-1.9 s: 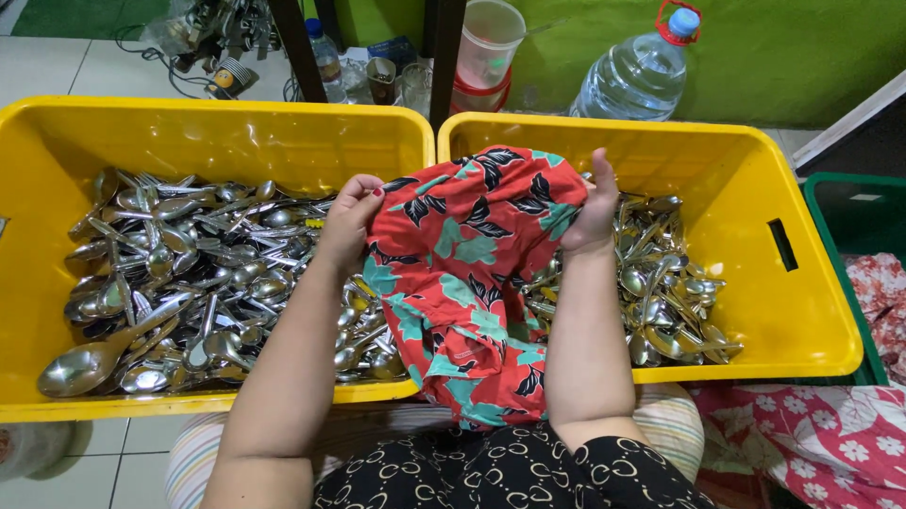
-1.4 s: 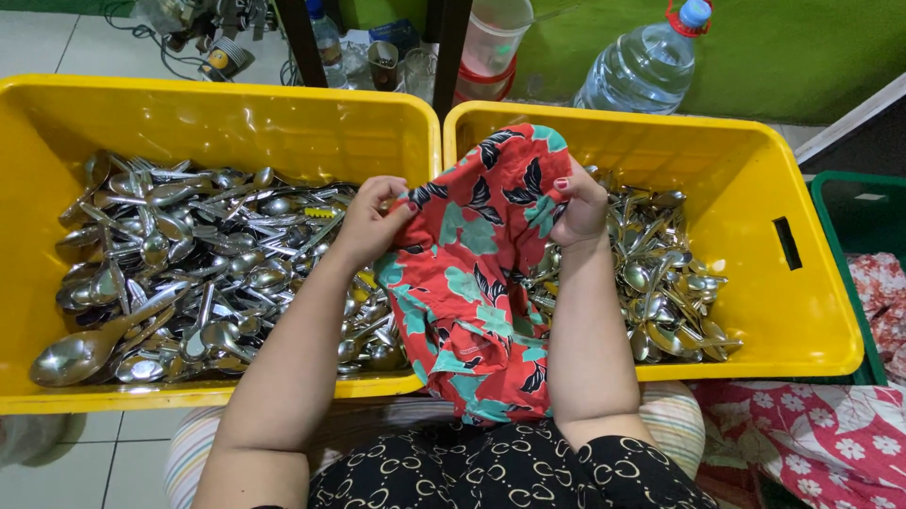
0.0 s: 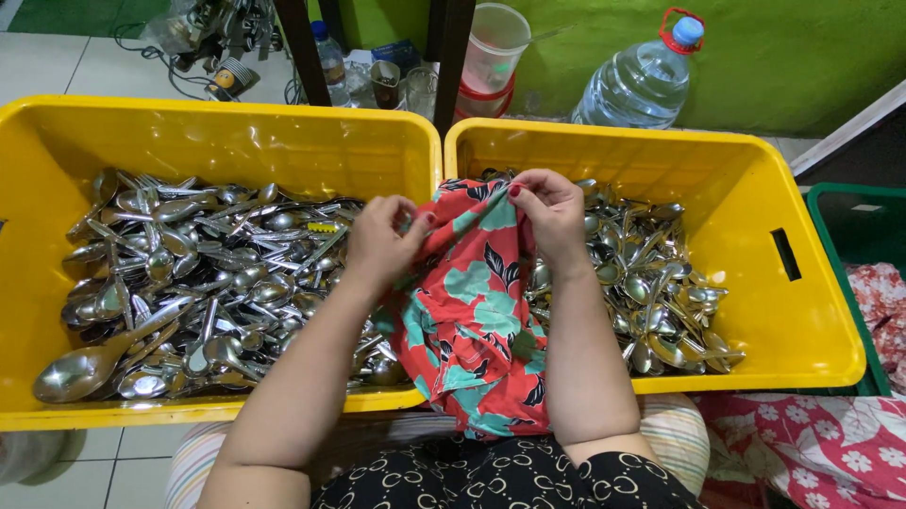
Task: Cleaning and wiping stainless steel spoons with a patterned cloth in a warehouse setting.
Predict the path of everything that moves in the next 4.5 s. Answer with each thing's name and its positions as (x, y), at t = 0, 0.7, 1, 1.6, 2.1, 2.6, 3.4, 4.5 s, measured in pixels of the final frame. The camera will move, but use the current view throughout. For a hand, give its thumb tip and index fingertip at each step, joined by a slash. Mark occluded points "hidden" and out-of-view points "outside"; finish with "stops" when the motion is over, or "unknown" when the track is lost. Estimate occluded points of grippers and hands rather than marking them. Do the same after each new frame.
red and teal floral cloth: (471, 300) (444, 298) (441, 289) (452, 294) (432, 286) (449, 283) (454, 300) (514, 269)
left hand: (428, 223)/(415, 217) (360, 193)/(374, 182) (333, 206)/(360, 177) (378, 204)/(390, 168) (329, 207)/(353, 170) (347, 177)/(351, 163) (339, 174)/(339, 178) (417, 211)/(417, 206)
right hand: (507, 193)/(512, 184) (455, 275)/(453, 208) (459, 213)/(439, 239) (496, 201)/(520, 183) (448, 239)/(439, 208) (507, 193)/(496, 183) (480, 248)/(482, 232) (485, 213)/(465, 195)

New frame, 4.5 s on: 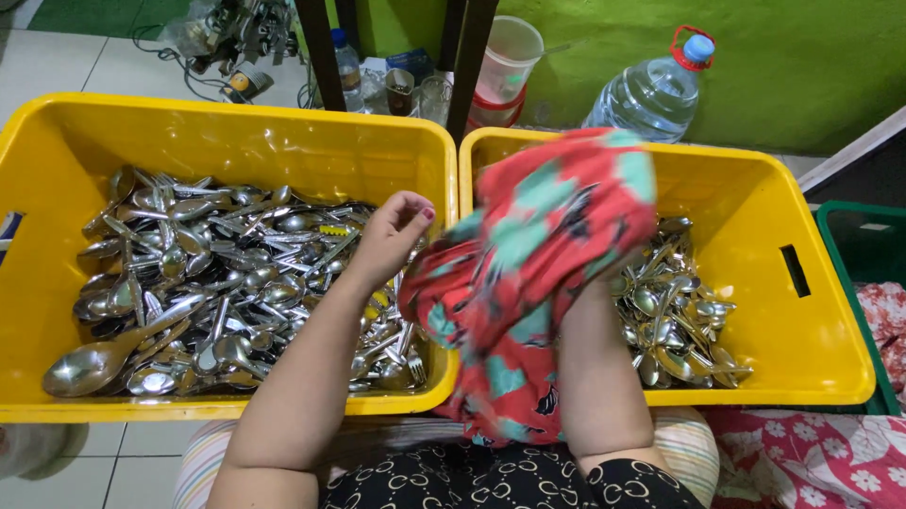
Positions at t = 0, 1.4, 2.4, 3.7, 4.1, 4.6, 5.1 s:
red and teal floral cloth: (527, 276) (472, 310) (474, 306) (477, 306) (489, 301) stops
stainless steel spoon: hidden hidden hidden (405, 231) (387, 170) (484, 219) (481, 219)
left hand: (432, 216)/(432, 211) (398, 303)/(387, 278) (409, 263)/(408, 255) (412, 238)/(415, 237) (346, 172)/(354, 164) (460, 243)/(467, 223) (470, 249)/(478, 257)
right hand: (500, 220)/(481, 202) (463, 219)/(466, 195) (470, 226)/(481, 196) (467, 224)/(482, 192) (498, 217)/(513, 176) (517, 202)/(523, 182) (494, 215)/(493, 198)

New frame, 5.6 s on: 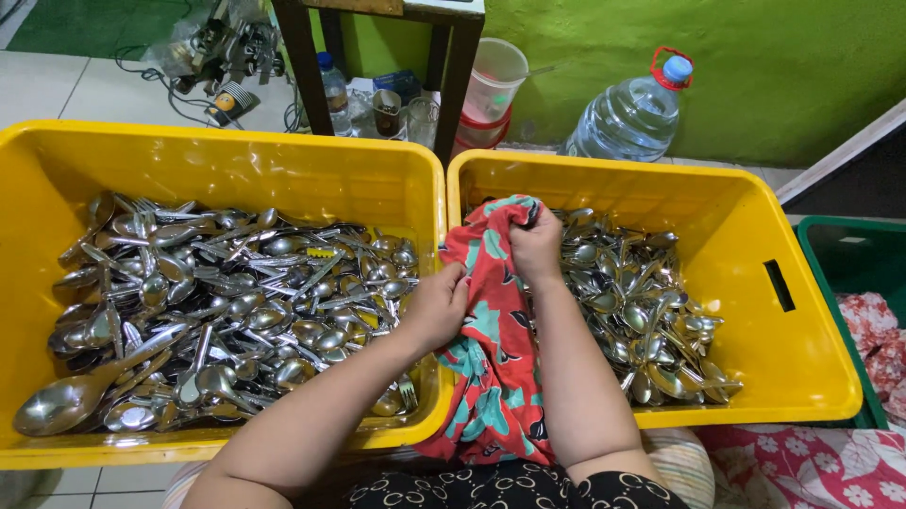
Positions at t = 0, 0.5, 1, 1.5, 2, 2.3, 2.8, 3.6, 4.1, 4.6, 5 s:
stainless steel spoon: (468, 244) (465, 243) (461, 231) (463, 234) (465, 236) (472, 228) (504, 213) (509, 209) (504, 197) (536, 164) hidden
left hand: (466, 284)/(469, 288) (461, 281)/(467, 288) (451, 272)/(461, 284) (466, 281)/(469, 291) (455, 275)/(466, 282) (451, 269)/(463, 279) (459, 279)/(459, 294) (450, 262)/(454, 270) (453, 259)/(446, 272) (488, 297)/(468, 243) (477, 285)/(471, 277)
right hand: (502, 223)/(503, 215) (504, 238)/(498, 235) (457, 241)/(462, 231) (498, 220)/(500, 225) (497, 240)/(487, 239) (465, 245)/(460, 236) (490, 232)/(489, 217) (473, 251)/(469, 243) (458, 253)/(458, 243) (493, 223)/(491, 228) (505, 240)/(492, 237)

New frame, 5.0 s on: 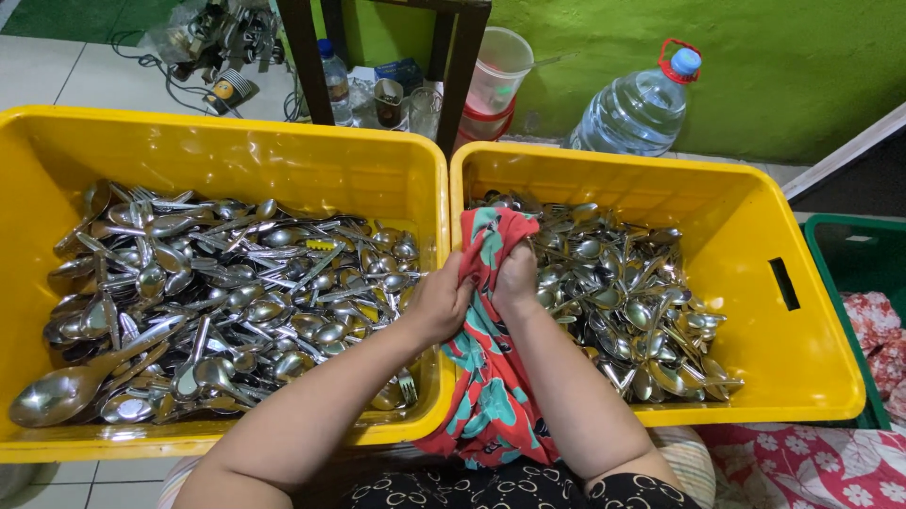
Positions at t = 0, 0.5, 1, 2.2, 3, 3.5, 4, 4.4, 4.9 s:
red and teal floral cloth: (487, 339) (484, 325) (475, 326) (475, 328) (475, 327) (475, 328) (481, 321) stops
stainless steel spoon: hidden hidden hidden hidden hidden hidden (423, 216) (463, 259) (467, 246)
left hand: (479, 280)/(473, 273) (414, 261)/(387, 247) (413, 325)/(381, 302) (391, 344)/(387, 335) (409, 322)/(416, 329) (417, 307)/(414, 305) (424, 237)/(429, 225) (468, 276)/(473, 272) (460, 277)/(468, 277)
right hand: (507, 235)/(495, 232) (529, 225)/(530, 206) (499, 222)/(496, 206) (496, 226)/(493, 214) (494, 227)/(493, 215) (493, 232)/(492, 216) (498, 209)/(506, 197) (498, 219)/(493, 206) (467, 238)/(475, 206)

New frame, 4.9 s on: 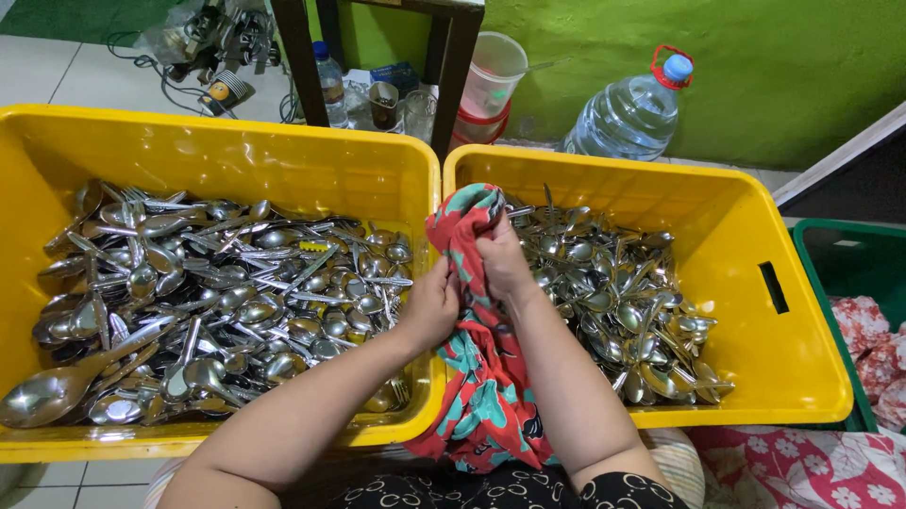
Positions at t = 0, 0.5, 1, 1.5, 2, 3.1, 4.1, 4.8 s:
stainless steel spoon: (462, 250) (466, 238) (469, 226) (463, 218) hidden (474, 227) (493, 216) (506, 209)
left hand: (454, 281)/(462, 281) (467, 278)/(466, 286) (458, 276)/(462, 286) (448, 275)/(458, 278) (464, 274)/(467, 284) (460, 273)/(462, 286) (481, 295)/(457, 255) (484, 304)/(459, 281)
right hand: (462, 242)/(470, 209) (509, 218)/(504, 218) (493, 225)/(488, 218) (453, 244)/(468, 215) (508, 216)/(501, 221) (486, 220)/(482, 206) (503, 228)/(502, 219) (508, 218)/(497, 221)

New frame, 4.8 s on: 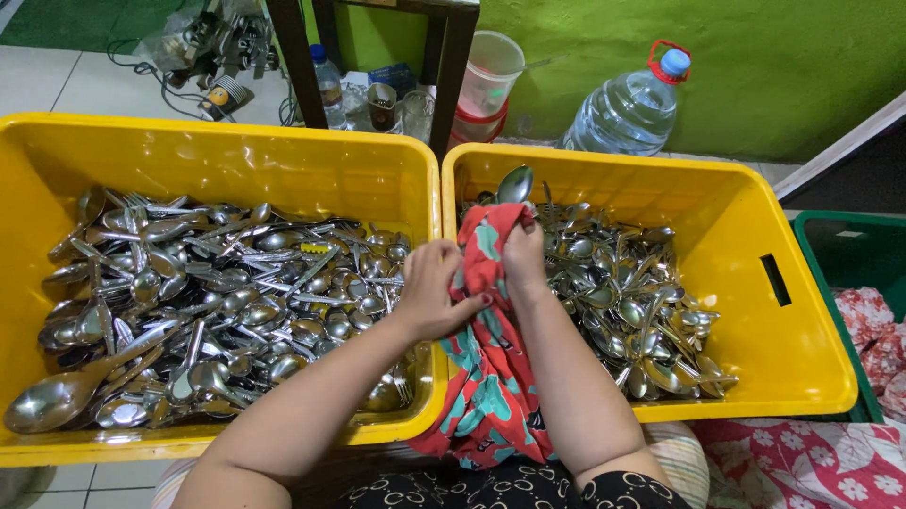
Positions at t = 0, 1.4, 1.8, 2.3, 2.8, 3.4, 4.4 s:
red and teal floral cloth: (488, 336) (468, 353) (456, 359) (457, 358) (454, 333) stops
stainless steel spoon: (505, 205) (428, 237) (393, 235) (393, 222) hidden hidden hidden
stainless steel spoon: hidden hidden hidden hidden hidden (348, 284) (425, 227)
left hand: (484, 300)/(459, 278) (432, 231)/(435, 243) (383, 210)/(390, 221) (377, 195)/(392, 213) (412, 329)/(386, 293) (381, 322)/(380, 318) (416, 235)/(429, 219)
right hand: (508, 214)/(496, 217) (436, 252)/(430, 264) (415, 292)/(407, 286) (418, 285)/(416, 287) (426, 260)/(426, 262) (437, 249)/(435, 257) (426, 266)/(437, 240)

